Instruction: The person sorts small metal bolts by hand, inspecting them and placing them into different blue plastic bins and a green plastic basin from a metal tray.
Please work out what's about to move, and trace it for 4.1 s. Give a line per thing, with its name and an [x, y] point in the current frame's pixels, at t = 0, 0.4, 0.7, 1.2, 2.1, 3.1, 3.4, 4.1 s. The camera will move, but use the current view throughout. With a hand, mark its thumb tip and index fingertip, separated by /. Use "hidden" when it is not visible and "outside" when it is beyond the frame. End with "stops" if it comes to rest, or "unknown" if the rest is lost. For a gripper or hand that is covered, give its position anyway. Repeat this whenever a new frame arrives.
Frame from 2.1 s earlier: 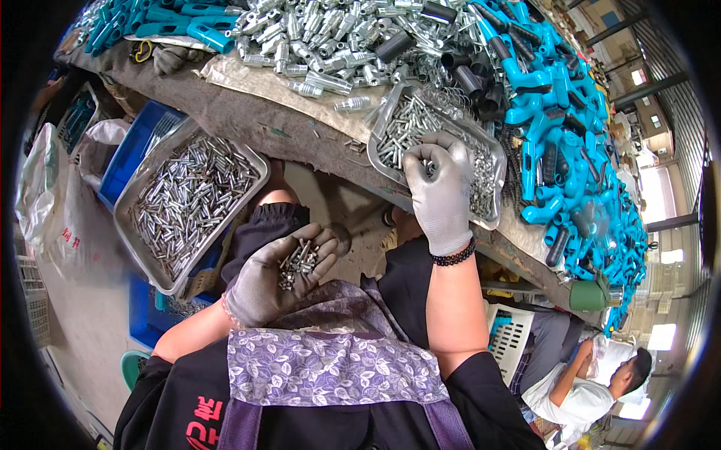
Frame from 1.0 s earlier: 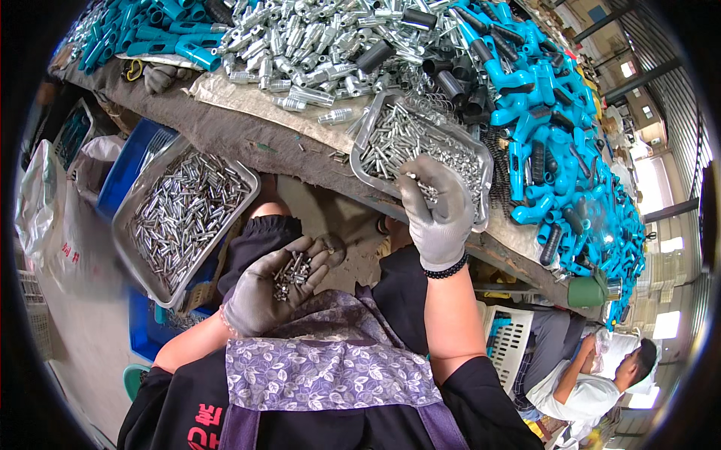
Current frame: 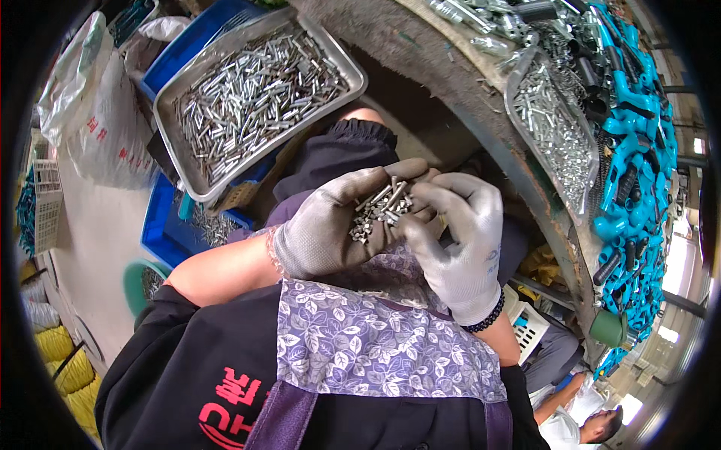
handful of small metal bolts: [380, 209] [354, 218] [348, 213] [349, 212] [341, 193] [347, 211] [357, 199] [353, 199]
left hand: [373, 170]/[418, 170] [361, 173]/[400, 164] [350, 170]/[388, 157] [353, 175]/[379, 177] [333, 156]/[373, 154] [365, 219]/[381, 175] [356, 168]/[382, 164] [352, 169]/[375, 163]
right hand: [409, 219]/[423, 195] [371, 199]/[388, 190] [366, 194]/[373, 182] [369, 189]/[372, 175] [359, 105]/[357, 83] [366, 200]/[372, 196] [452, 144]/[467, 124] [578, 136]/[575, 126]

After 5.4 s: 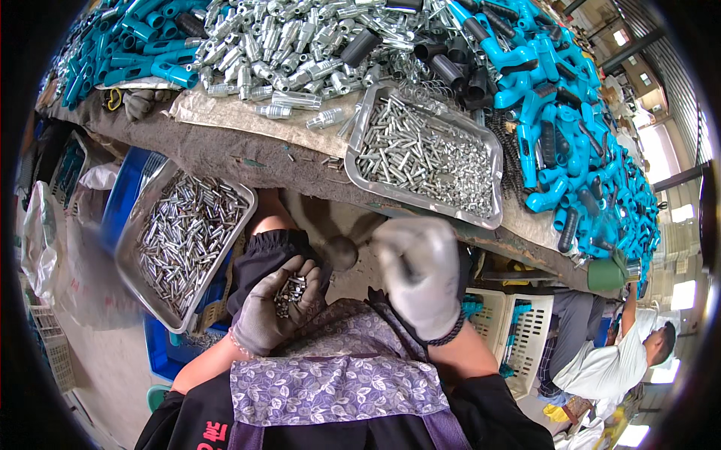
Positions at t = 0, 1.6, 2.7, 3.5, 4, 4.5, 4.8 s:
handful of small metal bolts: [290, 295] [271, 317] [282, 312] [280, 310] [275, 309] [270, 306] [277, 311]
small silver metal pins: hidden hidden [284, 295] [346, 240] hidden hidden hidden
left hand: [277, 270]/[297, 259] [250, 278]/[276, 280] [262, 280]/[300, 282] [261, 279]/[300, 278] [252, 277]/[296, 272] [250, 275]/[288, 265] [259, 276]/[288, 275]
right hand: [386, 247]/[384, 235] [276, 301]/[261, 295] [282, 303]/[276, 293] [332, 249]/[329, 236] [203, 238]/[203, 205] [295, 290]/[287, 282] [285, 296]/[278, 289]

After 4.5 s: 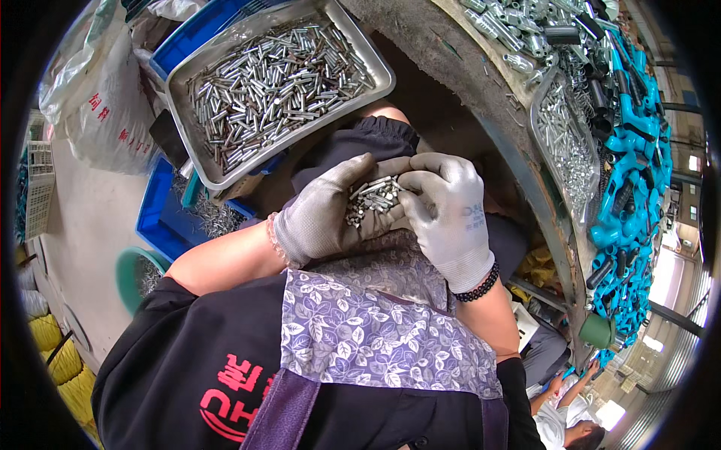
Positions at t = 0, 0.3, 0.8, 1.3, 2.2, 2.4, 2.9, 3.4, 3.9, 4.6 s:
handful of small metal bolts: [373, 199] [372, 208] [367, 217] [380, 210] [384, 202] [375, 217] [382, 216] [379, 213] [385, 216] [387, 206]
small silver metal pins: hidden [379, 191] [379, 198] [421, 208] hidden hidden hidden hidden hidden hidden
left hand: [368, 154]/[419, 166] [369, 162]/[409, 176] [374, 166]/[402, 179] [379, 164]/[419, 187] [378, 148]/[421, 170] [373, 154]/[413, 173] [369, 160]/[411, 179] [373, 162]/[415, 185] [383, 163]/[432, 195] [379, 154]/[423, 175]
right hand: [410, 194]/[408, 182] [401, 195]/[401, 184] [389, 203]/[390, 193] [422, 211]/[419, 202] [521, 155]/[531, 141] [391, 199]/[394, 182] [400, 210]/[399, 197] [405, 203]/[399, 189] [422, 217]/[424, 208] [488, 182]/[496, 168]

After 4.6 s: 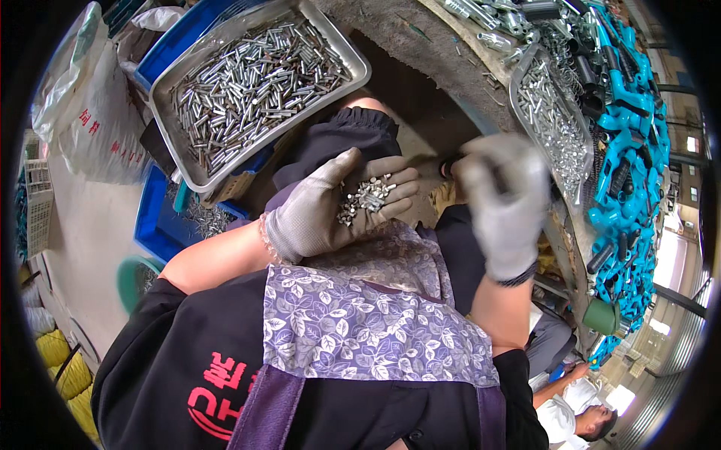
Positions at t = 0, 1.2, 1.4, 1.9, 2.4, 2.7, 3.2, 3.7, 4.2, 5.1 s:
left hand: [353, 145]/[402, 163] [356, 150]/[401, 154] [357, 153]/[400, 156] [358, 153]/[401, 157] [359, 152]/[403, 157] [358, 146]/[407, 154] [364, 149]/[416, 158] [356, 142]/[406, 149] [363, 149]/[411, 157] [364, 165]/[399, 153]
right hand: [467, 165]/[474, 151] [388, 201]/[396, 196] [385, 203]/[393, 198] [390, 211]/[395, 206] [553, 157]/[559, 154] [436, 195]/[435, 183] [396, 200]/[403, 191] [496, 83]/[501, 73] [407, 197]/[406, 182] [381, 201]/[386, 190]

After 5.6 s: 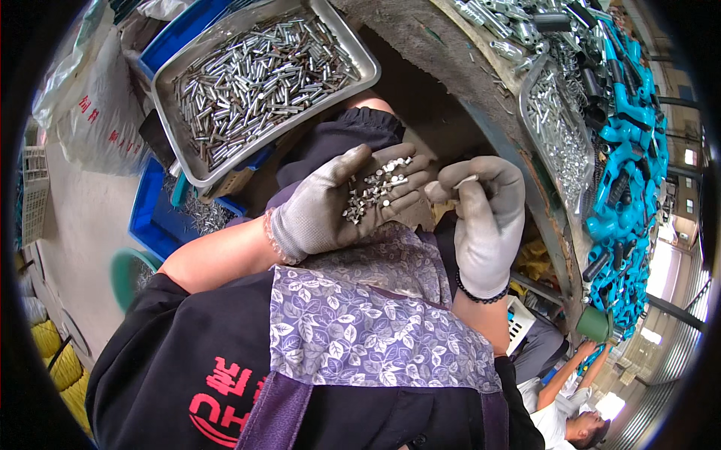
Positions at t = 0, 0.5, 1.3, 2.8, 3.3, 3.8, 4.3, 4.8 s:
handful of small metal bolts: [376, 189] [376, 194] [378, 198] [373, 195] [378, 191] [391, 193] [396, 204] [378, 207]
left hand: [363, 141]/[415, 153] [365, 146]/[413, 152] [369, 155]/[414, 163] [368, 152]/[406, 160] [372, 144]/[417, 155] [376, 132]/[434, 144] [386, 141]/[445, 159] [369, 147]/[414, 169]
right hand: [467, 185]/[470, 161] [476, 168]/[493, 145] [430, 196]/[440, 176] [558, 156]/[562, 149] [488, 175]/[496, 162] [429, 199]/[434, 183] [435, 194]/[435, 184] [414, 193]/[404, 173]

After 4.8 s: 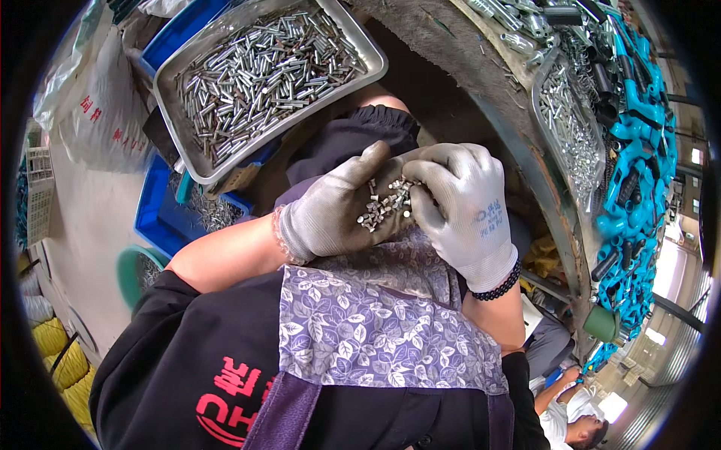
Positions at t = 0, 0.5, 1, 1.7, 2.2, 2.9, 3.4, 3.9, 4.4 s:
handful of small metal bolts: [386, 204] [378, 201] [372, 200] [376, 208] [381, 210] stops
left hand: [377, 141]/[424, 164] [367, 139]/[422, 162] [352, 133]/[410, 146] [367, 140]/[414, 161] [373, 143]/[419, 167] [395, 177]/[419, 184] [371, 139]/[427, 168] stops
right hand: [424, 190]/[413, 168] [415, 187]/[414, 175] [400, 169]/[391, 155] [408, 189]/[403, 180] [414, 191]/[412, 180] [414, 189]/[416, 178] [425, 193]/[423, 178] [420, 193]/[424, 181] [425, 186]/[423, 175]

